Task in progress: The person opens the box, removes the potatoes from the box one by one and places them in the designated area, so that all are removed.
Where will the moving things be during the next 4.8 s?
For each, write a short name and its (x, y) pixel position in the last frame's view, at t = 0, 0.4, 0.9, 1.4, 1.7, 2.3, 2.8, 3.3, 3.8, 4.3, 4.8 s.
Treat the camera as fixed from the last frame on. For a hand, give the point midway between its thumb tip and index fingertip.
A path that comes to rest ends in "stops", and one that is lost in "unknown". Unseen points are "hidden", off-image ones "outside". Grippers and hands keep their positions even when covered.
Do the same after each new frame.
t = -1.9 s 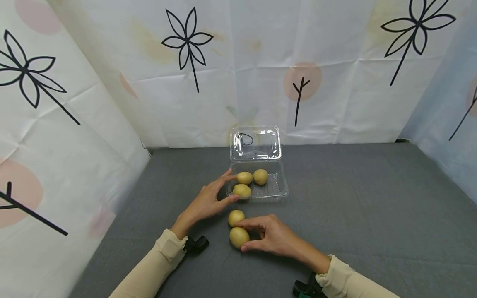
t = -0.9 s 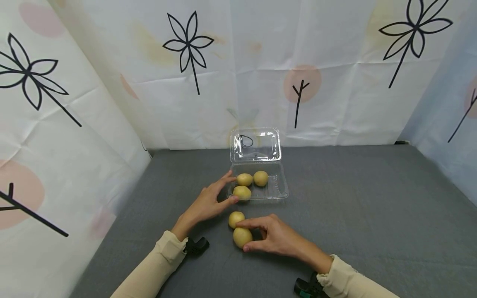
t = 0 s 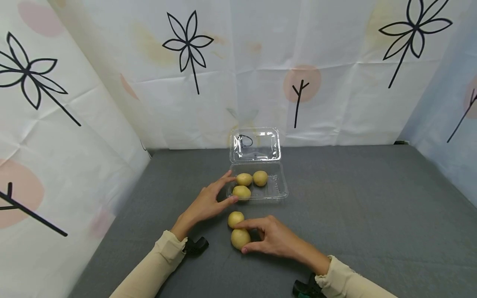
right hand: (236, 241) (238, 239) (241, 234) (246, 218) (251, 207) (251, 196) (247, 192) (242, 192) (241, 190) stops

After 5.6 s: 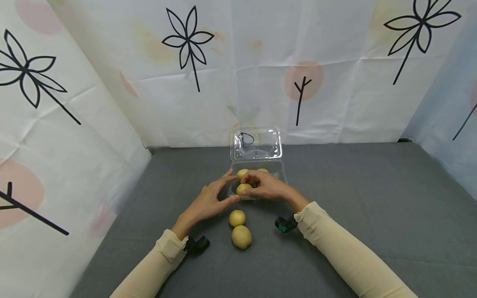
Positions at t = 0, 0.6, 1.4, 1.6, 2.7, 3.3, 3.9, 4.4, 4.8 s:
oval yellow potato: (244, 190) (245, 190) (246, 190) (246, 190) (246, 187) (248, 186) (251, 186) (255, 186) (256, 188)
right hand: (240, 190) (239, 190) (240, 190) (241, 190) (240, 187) (244, 186) (247, 185) (250, 185) (251, 188)

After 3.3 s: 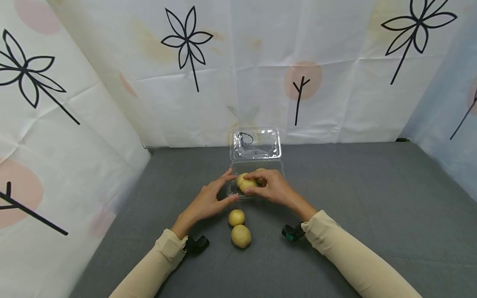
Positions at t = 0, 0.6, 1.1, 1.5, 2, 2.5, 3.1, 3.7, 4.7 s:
oval yellow potato: (247, 185) (250, 185) (254, 185) (255, 187) (255, 192) (256, 198) (255, 202) (254, 212) (254, 218)
right hand: (243, 186) (246, 185) (249, 184) (250, 187) (252, 192) (253, 199) (252, 203) (249, 212) (250, 217)

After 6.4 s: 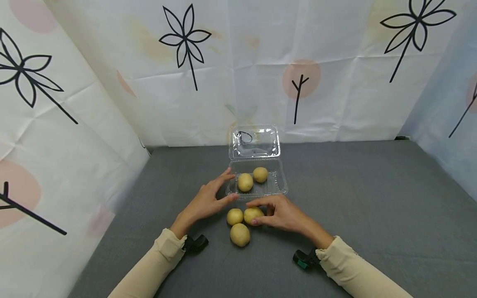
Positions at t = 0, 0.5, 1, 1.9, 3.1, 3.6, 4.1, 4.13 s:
right hand: (247, 215) (248, 214) (249, 208) (254, 199) (255, 186) (259, 180) stops

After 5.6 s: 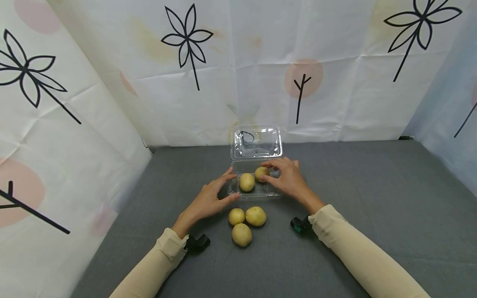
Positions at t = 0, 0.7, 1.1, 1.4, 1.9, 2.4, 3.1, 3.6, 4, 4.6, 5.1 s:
right hand: (260, 172) (258, 172) (258, 174) (258, 177) (257, 180) (256, 181) (255, 181) (255, 181) (255, 180) (258, 179) (260, 181)

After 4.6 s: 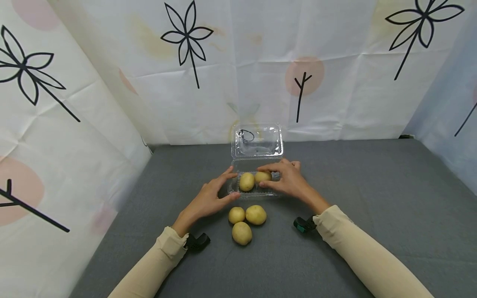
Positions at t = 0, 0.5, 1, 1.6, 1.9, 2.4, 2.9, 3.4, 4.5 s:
round yellow potato: (263, 178) (265, 178) (266, 179) (269, 181) (271, 182) (271, 189) (268, 205) (264, 224) (262, 237)
right hand: (258, 178) (260, 179) (262, 180) (265, 181) (267, 183) (267, 190) (264, 209) (261, 228) (258, 241)

